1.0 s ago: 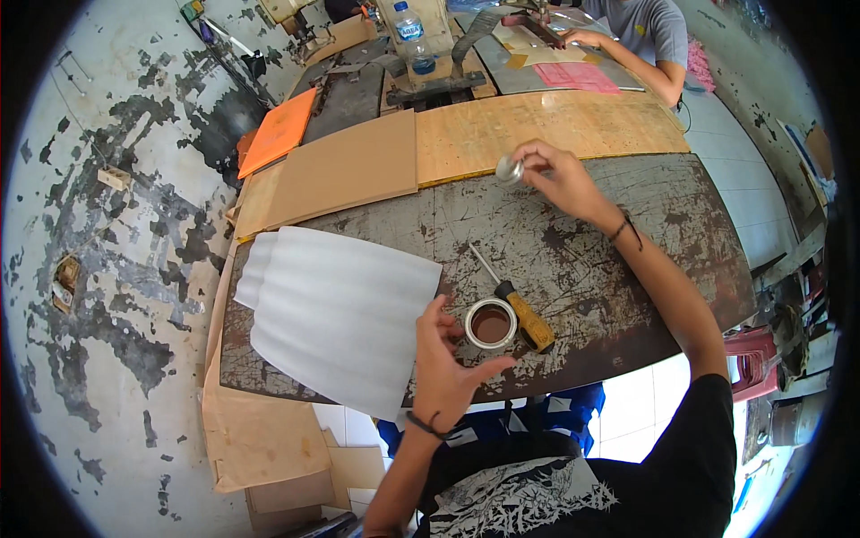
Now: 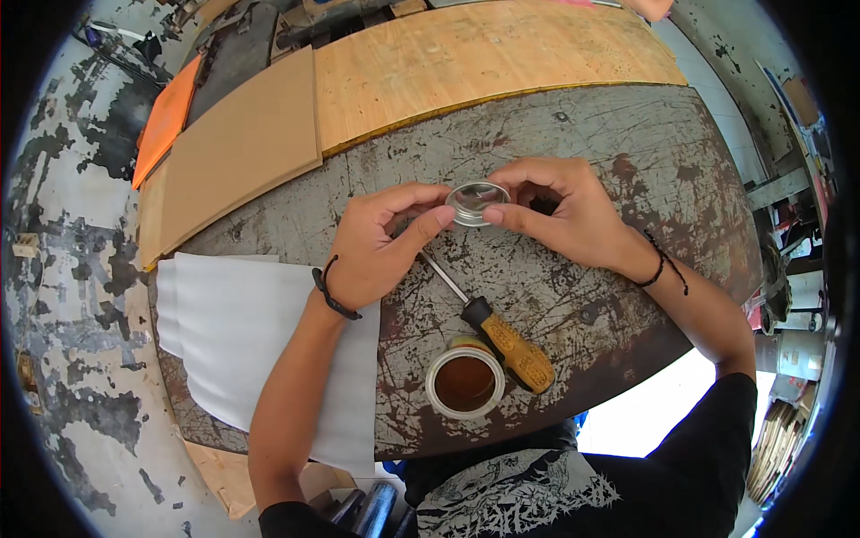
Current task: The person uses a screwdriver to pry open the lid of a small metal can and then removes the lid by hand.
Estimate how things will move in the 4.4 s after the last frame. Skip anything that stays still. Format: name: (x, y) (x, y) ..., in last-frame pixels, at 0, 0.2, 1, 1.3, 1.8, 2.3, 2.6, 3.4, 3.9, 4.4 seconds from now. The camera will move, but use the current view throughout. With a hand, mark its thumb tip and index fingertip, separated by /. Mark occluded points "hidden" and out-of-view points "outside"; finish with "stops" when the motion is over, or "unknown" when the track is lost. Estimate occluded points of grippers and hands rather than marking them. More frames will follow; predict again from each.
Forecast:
left hand: (448, 216)/(453, 198) (441, 205)/(455, 190) (452, 219)/(459, 195) (457, 210)/(460, 204) (457, 199)/(459, 203) (458, 196)/(462, 198) (458, 198)/(463, 196) (459, 193)/(464, 199) (456, 192)/(471, 196) (454, 189)/(470, 189)
right hand: (491, 215)/(484, 188) (494, 210)/(479, 193) (488, 216)/(476, 208) (488, 212)/(477, 215) (487, 205)/(476, 212) (491, 203)/(474, 205) stops

